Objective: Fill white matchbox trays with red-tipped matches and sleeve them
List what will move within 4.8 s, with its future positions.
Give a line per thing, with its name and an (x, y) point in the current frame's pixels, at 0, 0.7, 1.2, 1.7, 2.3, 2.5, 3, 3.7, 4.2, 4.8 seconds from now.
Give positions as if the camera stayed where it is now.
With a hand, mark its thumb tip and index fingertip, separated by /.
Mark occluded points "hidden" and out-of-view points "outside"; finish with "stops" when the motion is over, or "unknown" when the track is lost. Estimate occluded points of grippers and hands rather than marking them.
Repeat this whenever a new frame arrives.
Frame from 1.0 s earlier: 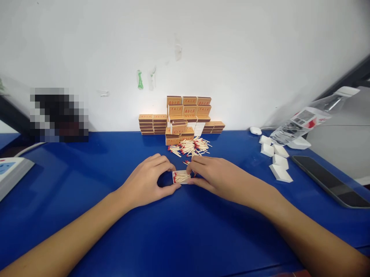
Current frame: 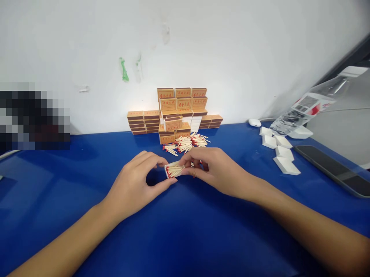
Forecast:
white matchbox tray: (175, 170) (176, 170) (175, 170) (175, 170) (177, 176) (178, 175) (178, 175) (179, 178) (180, 179) (182, 186)
bunch of red-tipped matches: (176, 171) (177, 171) (175, 171) (175, 171) (177, 178) (178, 178) (178, 178) (179, 180) (180, 181) (182, 188)
left hand: (173, 178)/(168, 170) (174, 180)/(170, 168) (174, 179)/(169, 168) (173, 179)/(168, 168) (176, 186)/(172, 173) (176, 186)/(171, 172) (177, 185)/(172, 172) (177, 189)/(174, 176) (178, 189)/(174, 178) (177, 194)/(176, 185)
right hand: (183, 169)/(180, 170) (185, 171)/(183, 171) (185, 171)/(187, 172) (188, 172)/(188, 175) (182, 176)/(183, 176) (184, 175)/(182, 178) (184, 175)/(185, 176) (181, 178)/(184, 180) (181, 182)/(184, 180) (184, 180)/(187, 182)

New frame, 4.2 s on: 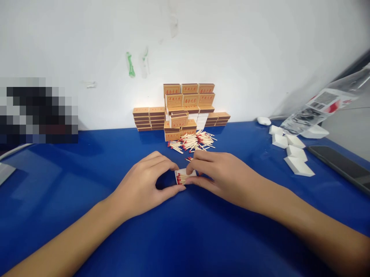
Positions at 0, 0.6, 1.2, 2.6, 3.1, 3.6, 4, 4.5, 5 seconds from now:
white matchbox tray: (186, 176) (187, 184) (187, 186) (187, 186) (187, 186) (189, 186) (189, 187) (185, 176) (184, 176)
bunch of red-tipped matches: (186, 178) (188, 185) (187, 187) (186, 186) (187, 186) (187, 186) (188, 187) (184, 177) (184, 177)
left hand: (183, 186)/(180, 175) (182, 191)/(181, 182) (183, 192)/(182, 184) (183, 193)/(181, 184) (183, 194)/(182, 185) (182, 193)/(183, 185) (181, 194)/(182, 186) (178, 183)/(179, 176) (178, 182)/(179, 175)
right hand: (186, 179)/(189, 177) (190, 178)/(192, 179) (188, 185)/(189, 190) (191, 180)/(196, 184) (190, 182)/(196, 185) (188, 186)/(194, 187) (190, 182)/(195, 186) (204, 161)/(203, 165) (204, 166)/(205, 171)

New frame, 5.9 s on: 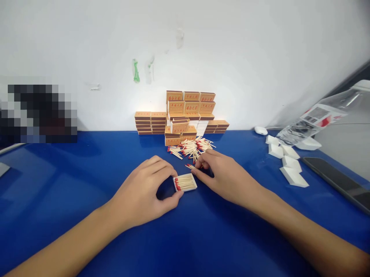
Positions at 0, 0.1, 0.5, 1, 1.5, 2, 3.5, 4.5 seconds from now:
few red-tipped matches: (193, 168) (193, 170) (194, 172) (185, 182) hidden hidden hidden hidden
single red-tipped match: hidden hidden hidden hidden (193, 172) (194, 174) (192, 170) (189, 182)
right hand: (193, 169)/(199, 172) (194, 169)/(200, 173) (198, 171)/(202, 174) (189, 181)/(190, 184) (195, 174)/(198, 174) (195, 174)/(199, 174) (196, 172)/(199, 175) (196, 179)/(199, 185)

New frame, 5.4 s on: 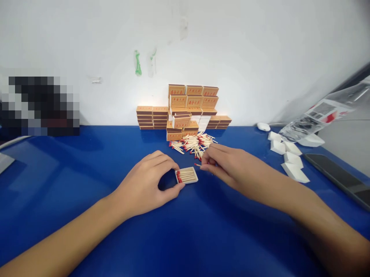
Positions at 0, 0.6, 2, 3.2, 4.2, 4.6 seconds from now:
small bunch of red-tipped matches: (198, 154) (198, 154) (201, 160) (186, 178) (187, 177) (189, 176)
right hand: (202, 169)/(207, 173) (214, 151)/(203, 152) (200, 160)/(205, 162) (189, 174)/(192, 176) (191, 174)/(191, 177) (196, 170)/(197, 174)

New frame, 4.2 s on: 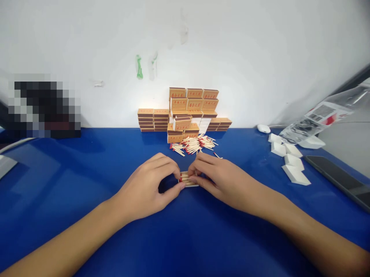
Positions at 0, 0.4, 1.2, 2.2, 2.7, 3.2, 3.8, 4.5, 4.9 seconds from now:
few red-tipped matches: hidden hidden hidden hidden (204, 164) (205, 168) (187, 179) stops
left hand: (184, 183)/(183, 181) (184, 184)/(187, 183) (183, 187)/(185, 187) (185, 190)/(190, 186) (185, 187)/(187, 183) (184, 186)/(187, 180) (184, 187)/(189, 159) (185, 187)/(190, 170) (185, 188)/(190, 170)
right hand: (191, 176)/(192, 179) (197, 172)/(198, 176) (196, 173)/(196, 176) (194, 179)/(196, 180) (207, 157)/(211, 161) (203, 167)/(207, 170) (191, 176)/(193, 180) (192, 179)/(195, 180) (195, 174)/(194, 176)

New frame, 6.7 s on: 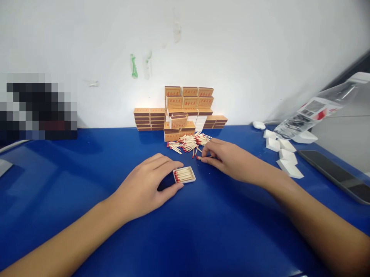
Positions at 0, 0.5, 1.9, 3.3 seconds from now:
pinch of red-tipped matches: (201, 158) (202, 159) (186, 175) hidden
pair of red-tipped matches: hidden hidden (204, 159) (214, 155)
left hand: (181, 182)/(184, 168) (180, 182)/(185, 166) (181, 182)/(184, 179) (181, 183)/(186, 173)
right hand: (201, 158)/(206, 159) (203, 157)/(209, 162) (210, 152)/(211, 155) (214, 155)/(218, 158)

